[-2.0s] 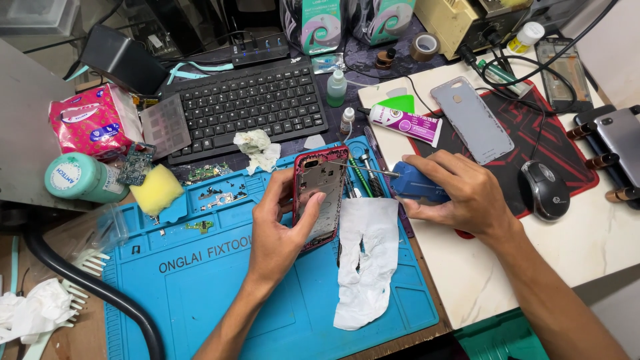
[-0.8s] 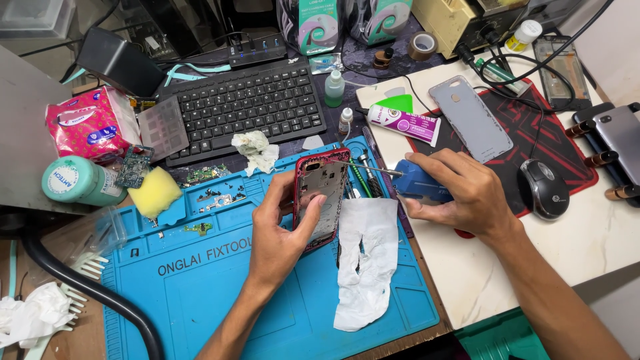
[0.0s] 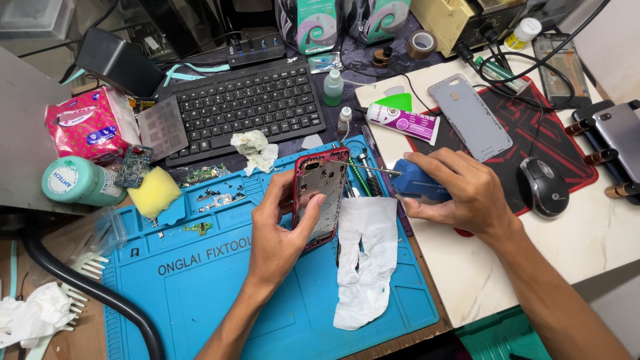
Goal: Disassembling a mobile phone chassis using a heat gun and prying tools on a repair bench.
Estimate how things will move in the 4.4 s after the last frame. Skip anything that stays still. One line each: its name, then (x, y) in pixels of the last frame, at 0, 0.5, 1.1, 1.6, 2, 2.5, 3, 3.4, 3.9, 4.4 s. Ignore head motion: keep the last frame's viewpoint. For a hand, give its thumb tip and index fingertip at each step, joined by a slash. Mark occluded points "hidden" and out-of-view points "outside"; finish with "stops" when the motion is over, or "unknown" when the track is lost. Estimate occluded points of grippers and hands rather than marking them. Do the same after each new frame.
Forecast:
red-edged phone chassis: (321, 198) (320, 199) (323, 199) (322, 198) (319, 212) (318, 220) (314, 228) stops
blue rotary glue remover tool: (421, 182) (420, 182) (419, 183) (419, 181) (420, 180) (413, 185) (402, 192) stops
left hand: (321, 199)/(311, 172) (322, 199)/(310, 172) (324, 199)/(314, 173) (322, 199)/(312, 173) (323, 202)/(304, 168) (313, 198)/(303, 179) (307, 190)/(307, 175) (301, 189)/(305, 186) (294, 188)/(300, 187) (294, 187)/(300, 185)
right hand: (401, 196)/(407, 158) (398, 195)/(406, 156) (399, 197)/(405, 157) (399, 195)/(404, 157) (399, 192)/(405, 153) (398, 195)/(401, 159) (390, 201)/(390, 166) (386, 204)/(385, 169) stops

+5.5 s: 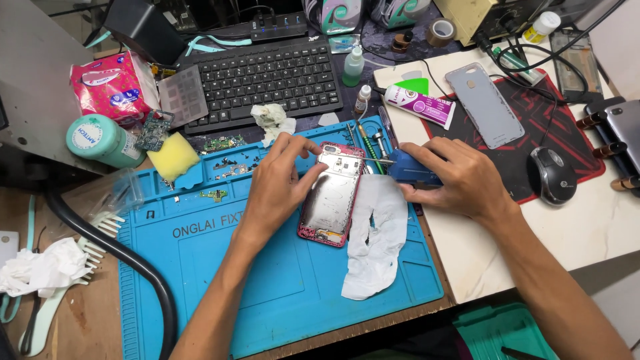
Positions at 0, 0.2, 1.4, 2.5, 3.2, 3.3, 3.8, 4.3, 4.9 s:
red-edged phone chassis: (331, 195) (332, 195) (339, 190) (311, 190) stops
blue rotary glue remover tool: (417, 169) (413, 173) (443, 146) (464, 160) stops
left hand: (323, 163)/(315, 157) (331, 168)/(327, 162) (364, 197)/(327, 149) (316, 150)/(286, 144) outside outside outside outside outside
right hand: (402, 182)/(404, 148) (400, 185)/(401, 153) (426, 156)/(437, 124) (527, 300)/(550, 285) unknown

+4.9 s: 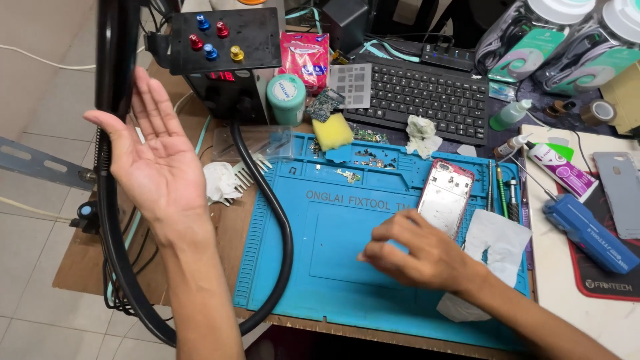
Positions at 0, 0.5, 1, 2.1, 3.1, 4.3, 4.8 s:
black heat gun with hose: (118, 55) (383, 71) (567, 122) (555, 101) (560, 109) (563, 108) (560, 103)
left hand: (92, 121)/(125, 85) (255, 118)/(268, 68) (519, 98)/(508, 88) (582, 84)/(535, 126) (587, 98)/(539, 130) (587, 92)/(541, 130) (589, 88)/(537, 124)
right hand: (364, 256)/(371, 248) (522, 176)/(531, 184) (524, 192)/(532, 197) (523, 194)/(531, 199) (532, 192)/(540, 200) unknown

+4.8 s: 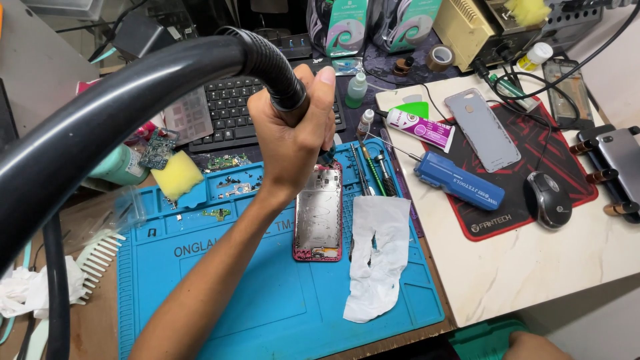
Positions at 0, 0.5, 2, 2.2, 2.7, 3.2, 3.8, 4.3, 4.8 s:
black heat gun with hose: (294, 108) (301, 107) (304, 109) (300, 107) (304, 111) stops
left hand: (332, 75)/(307, 127) (339, 74)/(319, 125) (341, 79)/(321, 129) (336, 75)/(314, 127) (342, 81)/(320, 128) (341, 81)/(319, 129) (344, 83)/(320, 132) (345, 79)/(334, 134) (346, 80)/(337, 132)

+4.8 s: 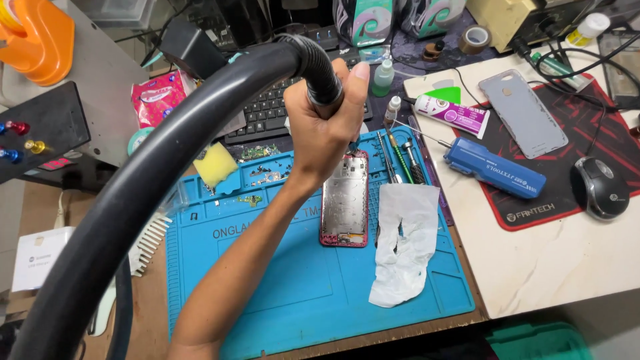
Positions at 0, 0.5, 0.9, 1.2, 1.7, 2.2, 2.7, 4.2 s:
left hand: (365, 67)/(357, 120) (365, 63)/(359, 117) (362, 67)/(357, 120) (353, 68)/(348, 120) (370, 77)/(342, 123) (373, 74)/(351, 121) (373, 72)/(346, 119) (376, 73)/(343, 115)
right hand: outside (571, 262)/(573, 254) (588, 245)/(599, 240) (596, 232)/(611, 231) (509, 144)/(541, 146) (451, 147)/(459, 137) (461, 136)/(467, 124) (478, 123)/(476, 115)

